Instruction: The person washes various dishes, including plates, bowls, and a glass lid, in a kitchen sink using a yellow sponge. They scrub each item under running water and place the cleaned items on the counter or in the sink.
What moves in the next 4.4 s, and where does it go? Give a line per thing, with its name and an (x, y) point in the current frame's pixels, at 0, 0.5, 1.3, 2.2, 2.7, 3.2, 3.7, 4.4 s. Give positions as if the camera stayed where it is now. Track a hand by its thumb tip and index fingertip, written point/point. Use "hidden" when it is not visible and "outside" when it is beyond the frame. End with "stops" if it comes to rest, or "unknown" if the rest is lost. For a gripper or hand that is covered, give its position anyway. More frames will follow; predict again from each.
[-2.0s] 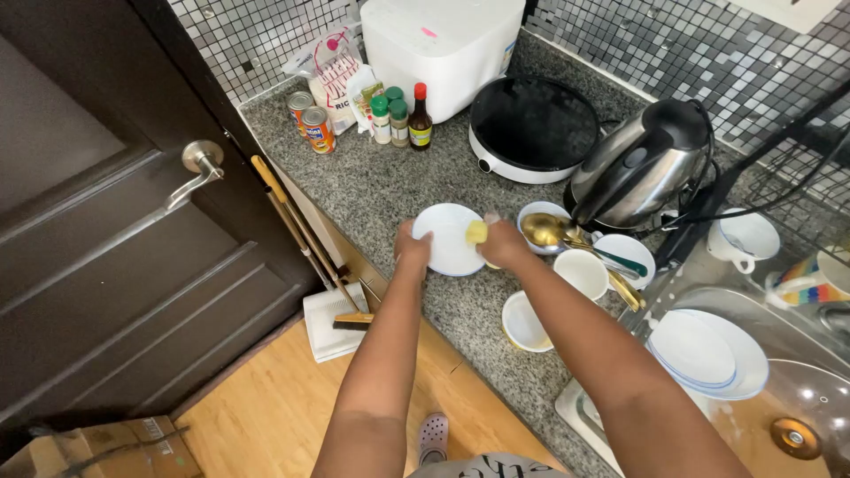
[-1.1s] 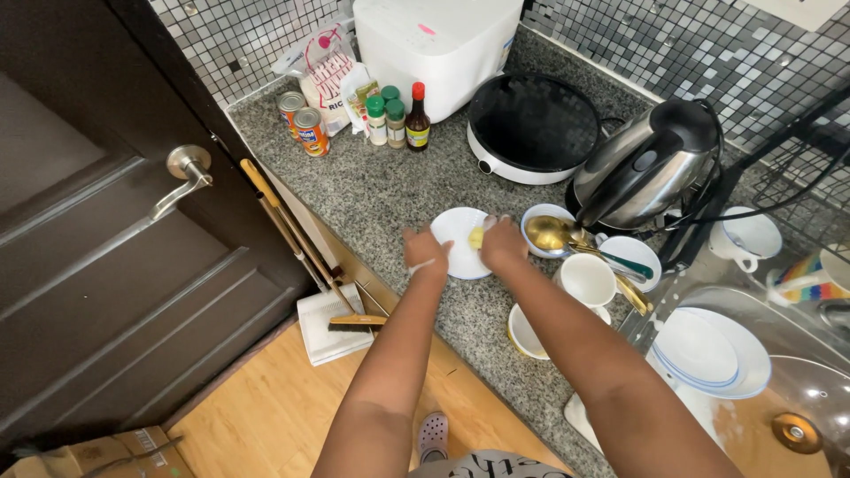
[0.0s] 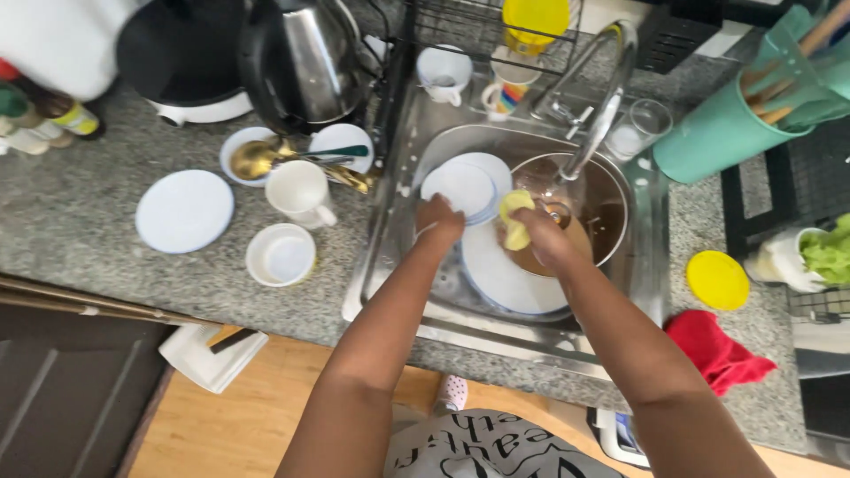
yellow sponge: (514, 216) (502, 204) (455, 196) (370, 205) (260, 273) (249, 280) (284, 242) (451, 203)
white saucer: (458, 191) (462, 191) (449, 194) (446, 236) (440, 244) (428, 249) (428, 265) (416, 254)
left hand: (461, 212)/(444, 201) (442, 207)/(418, 197) (454, 213)/(429, 209) (428, 244)/(422, 223) (405, 278)/(409, 267) (392, 275)/(401, 272) (386, 276)/(384, 252) (402, 274)/(399, 253)
right hand: (514, 211)/(512, 203) (507, 219)/(507, 192) (458, 207)/(468, 180) (389, 200)/(379, 190) (266, 270)/(261, 263) (259, 273)/(249, 270) (307, 251)/(280, 226) (466, 207)/(460, 192)

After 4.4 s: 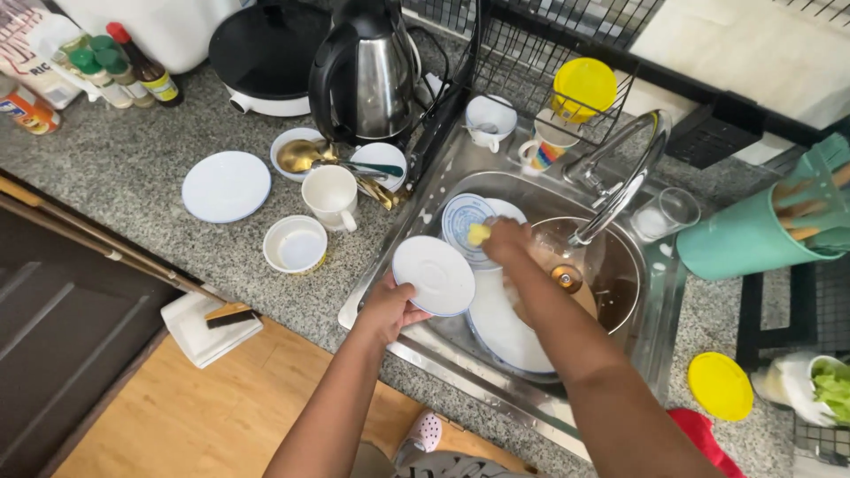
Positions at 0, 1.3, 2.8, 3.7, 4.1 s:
yellow sponge: (477, 234) (501, 239) (527, 238) (529, 222) (545, 230)
white saucer: (433, 275) (502, 270) (491, 250) (499, 264) (501, 263)
left hand: (415, 288)/(417, 268) (487, 289)/(486, 253) (458, 212)/(489, 229) (479, 245)/(500, 239) (472, 245)/(492, 238)
right hand: (491, 241)/(488, 226) (505, 256)/(506, 238) (505, 244)/(520, 230) (511, 226)/(520, 208) (530, 227)/(539, 229)

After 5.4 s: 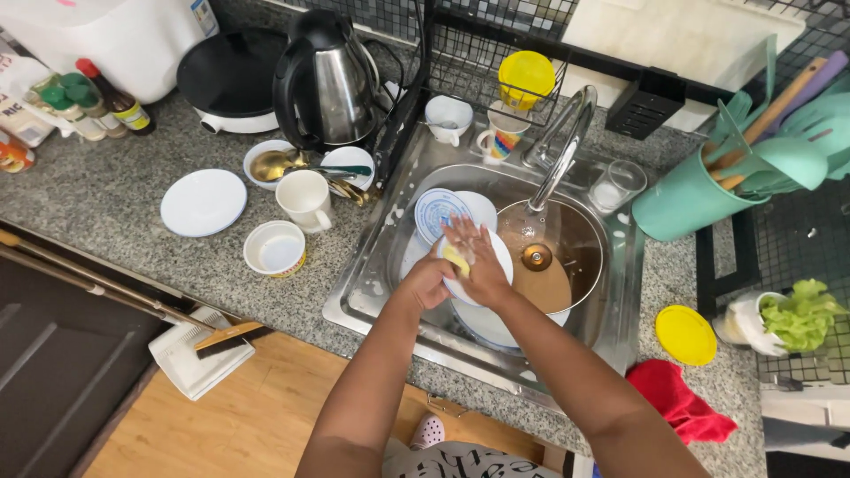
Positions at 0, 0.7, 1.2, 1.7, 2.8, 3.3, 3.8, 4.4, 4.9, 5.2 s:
yellow sponge: (456, 258) (494, 210) (448, 194) (223, 173) (201, 179) (451, 192) (462, 226) (456, 225) (433, 223) (463, 178)
white saucer: (478, 264) (449, 237) (412, 192) (184, 181) (196, 187) (204, 188) stops
blue-patterned saucer: (441, 215) (441, 215) (441, 215) (441, 215) (441, 215) (441, 215) (451, 208) (448, 199) (423, 179) (448, 202)
left hand: (450, 276)/(456, 229) (430, 233)/(414, 218) (382, 195)/(378, 174) (164, 187)/(124, 182) (168, 196)/(120, 179) (392, 186)/(390, 178) (450, 237)/(434, 222) (441, 216)/(430, 205) (413, 203)/(415, 160) (436, 212)/(428, 187)
right hand: (456, 261)/(450, 222) (477, 208)/(483, 216) (438, 184)/(439, 178) (225, 182)/(227, 152) (204, 186)/(216, 153) (455, 197)/(463, 178) (472, 227)/(471, 209) (468, 227)/(465, 212) (440, 231)/(445, 207) (452, 192)/(463, 176)

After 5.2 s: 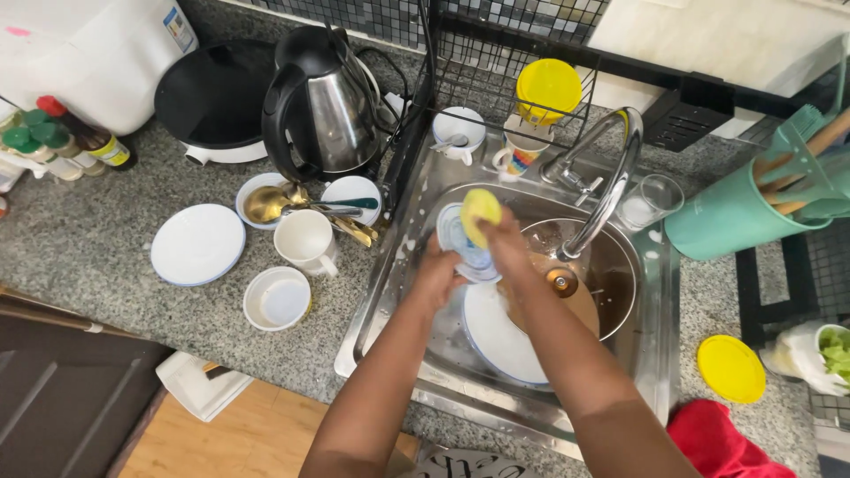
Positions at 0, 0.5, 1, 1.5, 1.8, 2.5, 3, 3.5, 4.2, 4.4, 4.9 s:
yellow sponge: (479, 214) (462, 247) (456, 264) (513, 226) (527, 242) (482, 256) (498, 229) (475, 255) (531, 217) (535, 224) (462, 224)
blue-patterned saucer: (465, 243) (492, 257) (496, 273) (486, 269) (479, 261) (489, 288) (481, 280) (484, 259) (492, 268) (474, 260) (384, 227)
left hand: (453, 255)/(442, 226) (468, 285)/(466, 238) (461, 294)/(461, 249) (459, 292)/(460, 245) (447, 267)/(460, 252) (477, 270)/(480, 243) (466, 277)/(471, 248) (454, 255)/(457, 239) (460, 260)/(465, 238) (437, 251)/(439, 254) (360, 258)/(355, 221)
right hand: (469, 231)/(480, 211) (469, 260)/(469, 239) (468, 273)/(454, 249) (499, 241)/(515, 220) (510, 260)/(516, 238) (479, 262)/(479, 243) (493, 244)/(488, 223) (474, 264)/(475, 248) (518, 217)/(533, 211) (523, 214)/(530, 212) (449, 217)/(454, 209)

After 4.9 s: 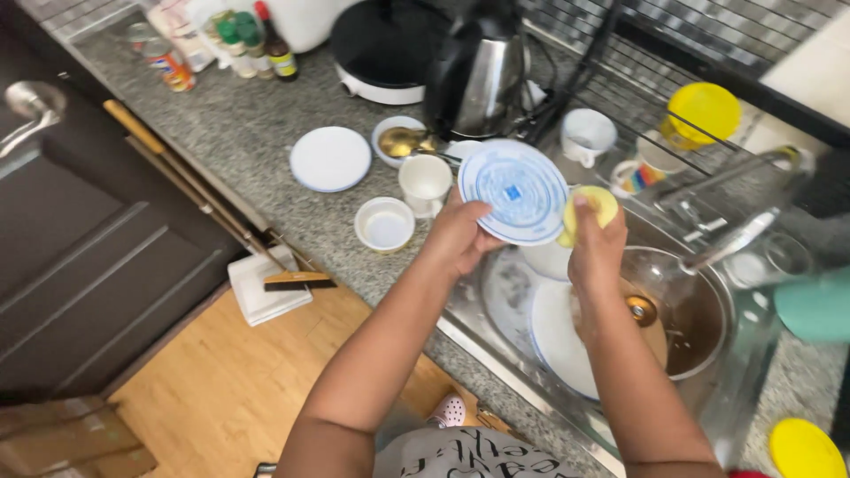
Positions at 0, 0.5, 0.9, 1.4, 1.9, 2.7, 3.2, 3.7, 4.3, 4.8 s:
yellow sponge: (590, 211) (358, 152) (345, 156) (375, 129) (587, 235) (577, 282) (571, 289) (558, 298) (565, 294) (563, 245)
blue-patterned saucer: (513, 193) (325, 146) (329, 153) (337, 161) stops
white ribbed bowl: (547, 258) (547, 258) (547, 258) (547, 258) (547, 258) (581, 258) (583, 274) (586, 280) (588, 279) (596, 269)
left hand: (488, 209)/(491, 177) (306, 158)/(287, 140) (311, 164)/(298, 153) (319, 149)/(291, 114) (549, 230)/(553, 220) (543, 249)/(545, 228) (539, 273)/(545, 237) (538, 282)/(550, 238) (562, 255)/(557, 248) (556, 267)/(558, 235)
right hand: (582, 201)/(586, 196) (348, 159)/(365, 147) (341, 169)/(360, 154) (374, 143)/(385, 120) (585, 248)/(603, 235) (590, 292)/(584, 278) (584, 308)/(574, 283) (566, 314)/(566, 285) (578, 310)/(577, 291) (566, 274)/(573, 242)

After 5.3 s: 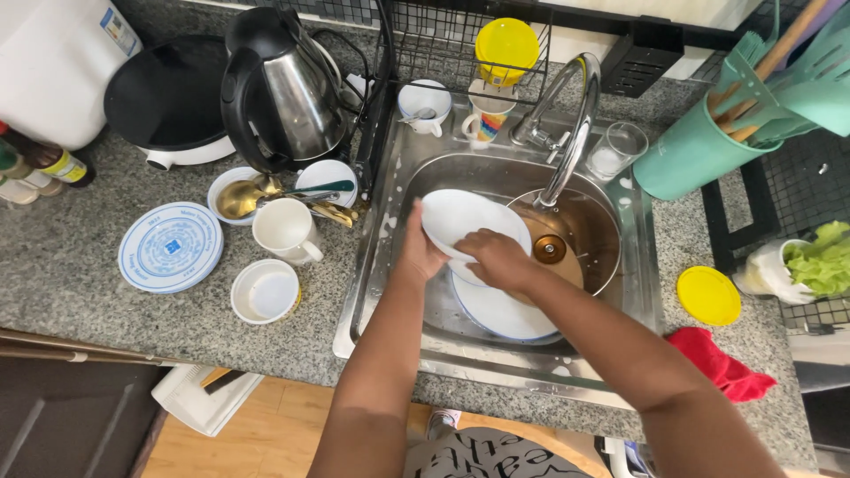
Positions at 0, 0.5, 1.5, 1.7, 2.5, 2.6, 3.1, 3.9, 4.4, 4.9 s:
yellow sponge: hidden hidden (425, 200) (462, 183) (478, 195) (482, 192) (505, 202) (230, 304) (245, 312) (367, 238)
white ribbed bowl: (465, 226) (465, 229) (450, 252) (442, 234) (450, 234) (446, 235) (455, 240) (433, 267) (416, 271) (391, 268)
left hand: (415, 202)/(446, 205) (416, 210)/(444, 205) (436, 234)/(445, 228) (409, 222)/(424, 215) (412, 220)/(428, 217) (398, 224)/(420, 215) (408, 232)/(443, 224) (384, 280)/(369, 258) (361, 271)/(365, 264) (364, 297)/(355, 243)
right hand: (474, 270)/(459, 256) (502, 205)/(491, 209) (424, 208)/(413, 183) (460, 176)/(449, 170) (470, 187)/(463, 195) (468, 182)/(470, 192) (493, 191)/(497, 194) (248, 302)/(220, 285) (257, 307)/(248, 312) (378, 250)/(362, 224)

